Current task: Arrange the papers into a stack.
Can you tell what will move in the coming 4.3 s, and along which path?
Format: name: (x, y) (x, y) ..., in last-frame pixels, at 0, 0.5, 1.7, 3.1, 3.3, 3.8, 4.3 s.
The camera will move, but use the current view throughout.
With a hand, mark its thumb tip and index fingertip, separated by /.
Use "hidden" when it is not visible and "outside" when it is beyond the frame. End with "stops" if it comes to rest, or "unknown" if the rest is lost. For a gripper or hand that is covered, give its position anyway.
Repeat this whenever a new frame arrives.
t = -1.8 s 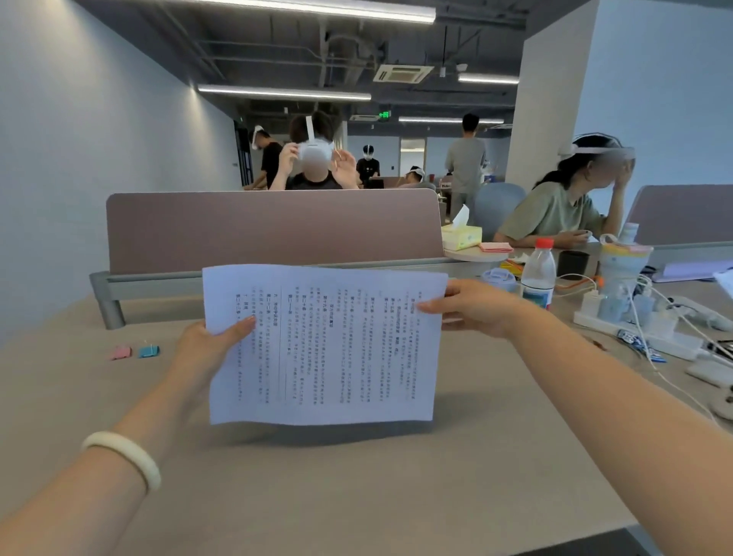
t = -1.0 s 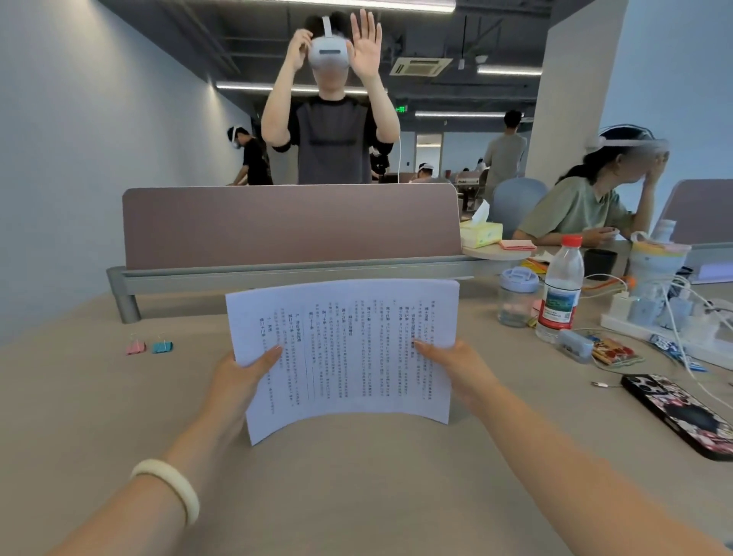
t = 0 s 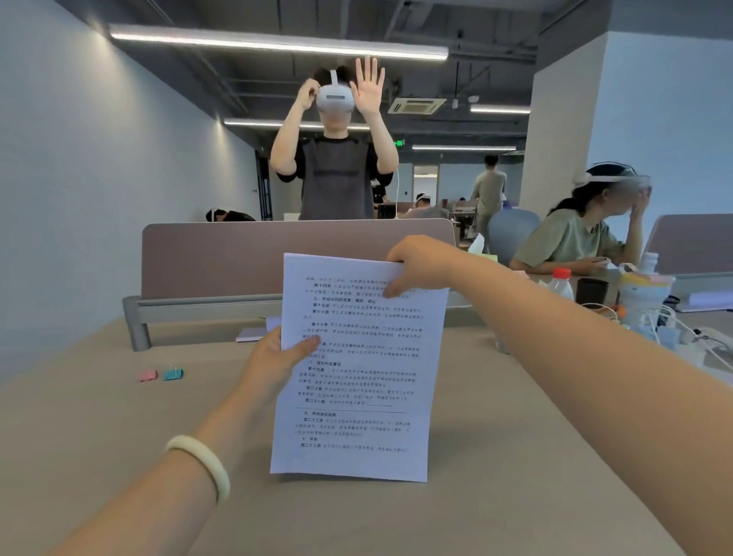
stack of printed white papers: (360, 367) (352, 325) (379, 391) (347, 375) (346, 378) (354, 351) (343, 352)
left hand: (321, 336)/(321, 325) (311, 310)/(312, 301) (283, 333)/(281, 303) (283, 380)/(286, 370) (279, 381)/(282, 370) (325, 335)/(321, 312) (301, 325)/(303, 320)
right hand: (382, 294)/(395, 290) (397, 309)/(391, 299) (393, 338)/(388, 329) (418, 365)/(410, 362) (417, 359)/(414, 355) (361, 271)/(363, 267) (398, 300)/(391, 303)

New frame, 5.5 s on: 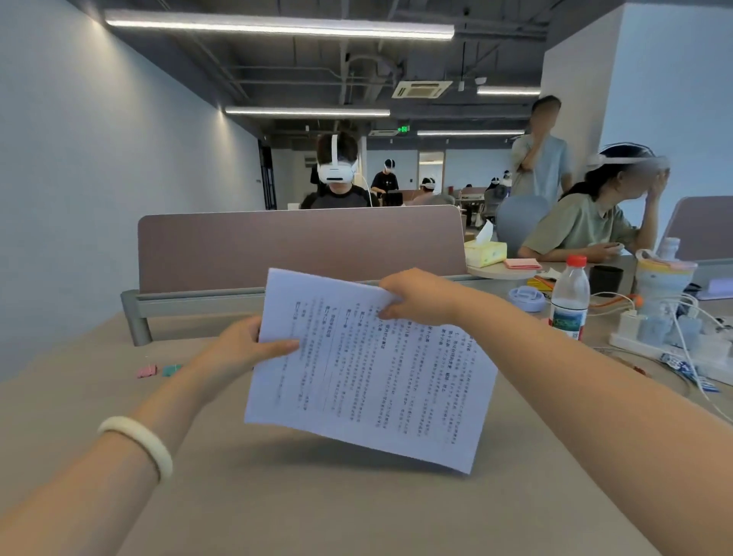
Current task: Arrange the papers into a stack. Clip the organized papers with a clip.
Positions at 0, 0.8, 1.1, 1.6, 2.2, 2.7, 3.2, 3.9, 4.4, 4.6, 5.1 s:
stack of printed white papers: (371, 366) (340, 376) (337, 362) (359, 360) (352, 342) (322, 387) (220, 429) (210, 436) (211, 444) (201, 444) (208, 438)
left hand: (305, 343)/(306, 323) (276, 369)/(276, 360) (265, 372)/(268, 358) (320, 316)/(323, 301) (308, 306)/(308, 290) (279, 332)/(278, 322) (151, 372)/(164, 377) (137, 382)/(142, 391) (138, 381)/(144, 384) stops
right hand: (377, 313)/(377, 308) (416, 351)/(408, 346) (411, 324)/(405, 327) (342, 280)/(348, 271) (403, 277)/(396, 269) (367, 300)/(366, 297) (256, 374)/(253, 373) (245, 379)/(247, 375) (172, 351)/(182, 351) (165, 363)/(177, 366) (162, 357)/(167, 353)

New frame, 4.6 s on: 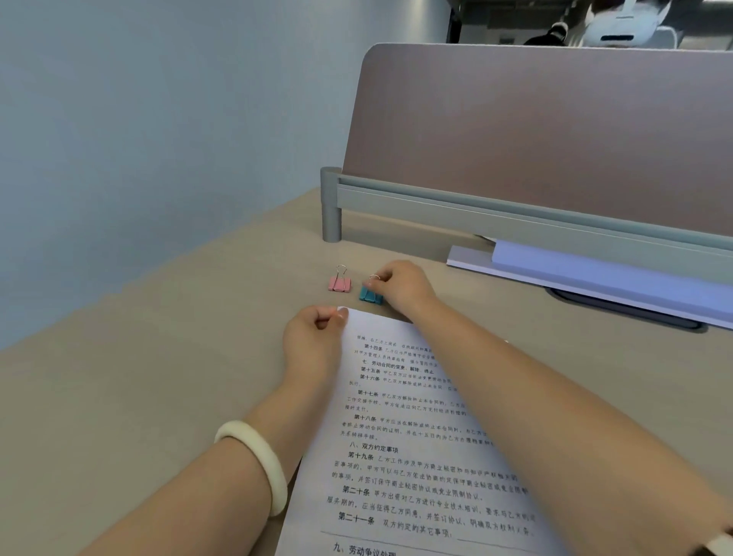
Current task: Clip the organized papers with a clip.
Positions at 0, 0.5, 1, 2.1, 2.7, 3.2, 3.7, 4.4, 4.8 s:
stack of printed white papers: (407, 433) (419, 432) (419, 430) (418, 427) (421, 429) (343, 417) (336, 412) (332, 405) (337, 413)
teal binder clip: (370, 295) (372, 293) (369, 298) (371, 311) (369, 315) (292, 311) (269, 320) stops
pink binder clip: (340, 283) (340, 283) (340, 283) (340, 283) (340, 283) (340, 283) (340, 283) (340, 283) (389, 295)
left hand: (338, 306)/(343, 310) (341, 304)/(345, 309) (340, 304)/(345, 311) (343, 299)/(349, 306) (338, 300)/(345, 308) (266, 299)/(271, 308) (350, 306)/(352, 318) stops
right hand: (362, 281)/(373, 287) (372, 280)/(375, 274) (365, 289)/(365, 284) (366, 263)/(357, 305) (390, 344)/(408, 336) (412, 328)/(416, 324) (389, 324)/(393, 317) (335, 272)/(340, 282) (383, 282)/(385, 280)

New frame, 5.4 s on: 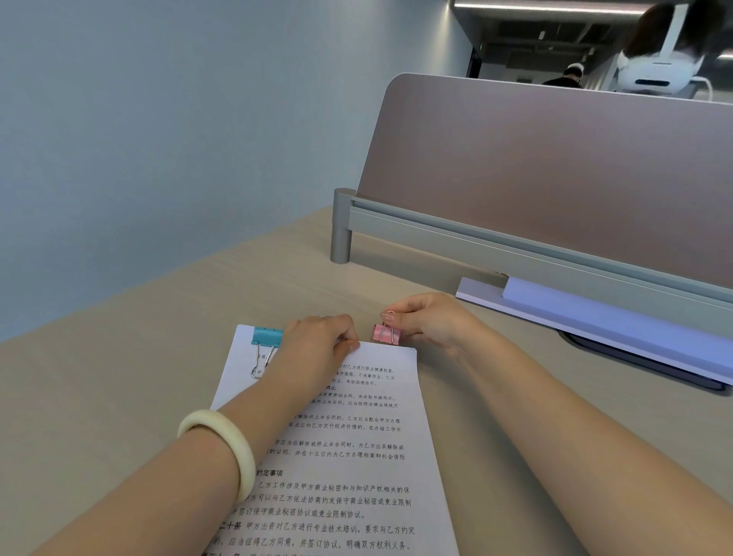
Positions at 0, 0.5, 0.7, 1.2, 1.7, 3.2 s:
stack of printed white papers: (328, 454) (328, 452) (328, 452) (329, 453) (328, 456) (319, 376)
teal binder clip: (267, 337) (267, 335) (267, 334) (268, 333) (269, 333) (315, 298)
pink binder clip: (386, 334) (381, 346) (381, 343) (386, 341) (386, 345) (404, 328)
left hand: (357, 334)/(354, 341) (357, 331)/(353, 339) (356, 331)/(355, 340) (358, 328)/(357, 337) (358, 328)/(359, 335) (206, 429)/(204, 363)
right hand: (380, 321)/(380, 318) (371, 331)/(371, 332) (375, 322)/(370, 311) (391, 291)/(380, 323) (402, 361)/(408, 363) (332, 473)/(364, 404)

